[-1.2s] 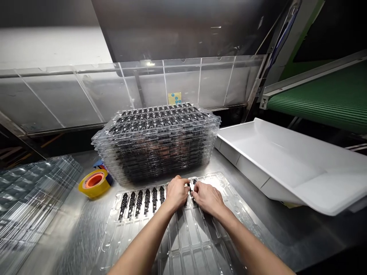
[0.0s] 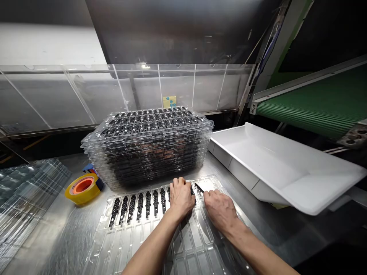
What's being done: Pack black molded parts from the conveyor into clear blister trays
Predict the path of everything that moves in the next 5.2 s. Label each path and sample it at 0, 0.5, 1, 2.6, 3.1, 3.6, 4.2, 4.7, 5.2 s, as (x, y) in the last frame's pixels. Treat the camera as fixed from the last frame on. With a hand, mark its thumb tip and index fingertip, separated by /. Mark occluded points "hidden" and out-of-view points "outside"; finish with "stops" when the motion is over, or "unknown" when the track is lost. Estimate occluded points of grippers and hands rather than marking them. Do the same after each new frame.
black molded part: hidden hidden hidden hidden hidden (181, 250) (211, 189) stops
black molded part: hidden hidden hidden (175, 240) (175, 240) (175, 240) (179, 232) (114, 237) (103, 244)
left hand: (193, 195)/(192, 189) (186, 195)/(186, 189) outside unknown
right hand: (213, 198)/(207, 201) (203, 191)/(199, 190) (193, 253)/(187, 247) (202, 183)/(204, 184) (204, 187)/(201, 180) (201, 243)/(194, 222) (209, 179)/(206, 179) (206, 219)/(203, 210) outside

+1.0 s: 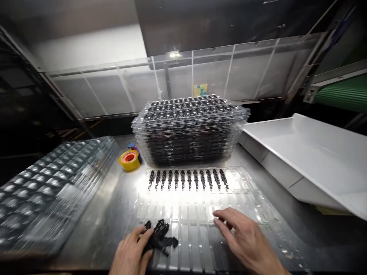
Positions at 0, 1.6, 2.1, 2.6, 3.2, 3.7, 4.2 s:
black molded part: hidden hidden hidden (205, 214) (237, 178) stops
black molded part: hidden (199, 206) (199, 206) (199, 206) (201, 206) (152, 195) (143, 199)
right hand: (214, 221)/(209, 217) (227, 170)/(229, 172) (229, 175)/(225, 169) (224, 213)/(217, 198) (235, 168)/(232, 168) (229, 200)/(226, 193) (178, 243)/(172, 239)

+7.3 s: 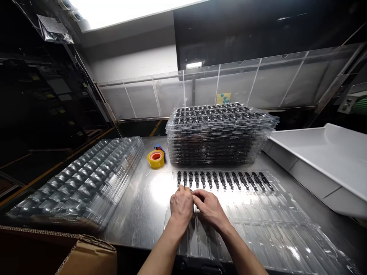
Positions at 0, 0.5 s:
right hand: (192, 194)/(189, 197) (208, 206)/(204, 209)

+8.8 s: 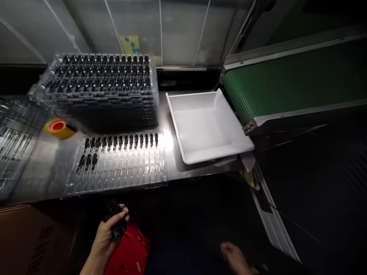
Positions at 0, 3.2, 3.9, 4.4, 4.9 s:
bunch of black molded parts: (116, 219) (67, 187) (71, 177) (66, 194) (72, 194)
left hand: (127, 218)/(122, 211) (78, 180)/(79, 188) (78, 175)/(80, 175) (68, 191)/(77, 185) (72, 195)/(86, 188)
right hand: (221, 251)/(223, 256) (103, 161)/(100, 165) (88, 181)/(85, 174) (112, 164)/(112, 164) (89, 175)/(95, 173)

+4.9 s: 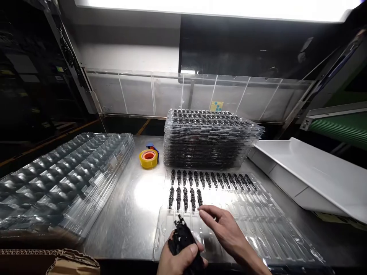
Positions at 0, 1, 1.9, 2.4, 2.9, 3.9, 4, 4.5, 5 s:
bunch of black molded parts: (185, 241) (200, 217) (185, 219) (203, 225) (182, 225) (206, 220) (207, 217) (192, 215) (200, 218)
black molded part: hidden (209, 217) (207, 197) stops
black molded part: hidden hidden hidden (216, 212) (220, 196) stops
black molded part: hidden hidden hidden hidden hidden (213, 215) (217, 211) (227, 192) (221, 197)
left hand: (200, 240)/(196, 235) (210, 214)/(204, 212) (195, 215)/(190, 217) (212, 219)/(202, 216) (191, 216)/(186, 215) (219, 221)/(210, 216) (217, 213)/(210, 212) (198, 207)/(193, 207) (208, 210)/(201, 208)
right hand: (200, 210)/(197, 210) (212, 210)/(213, 217) (215, 203)/(207, 203) (217, 206)/(216, 210) (218, 198)/(219, 199) (214, 208)/(215, 211) (219, 203)/(220, 207) (232, 191)/(227, 191) (226, 211)/(220, 208)

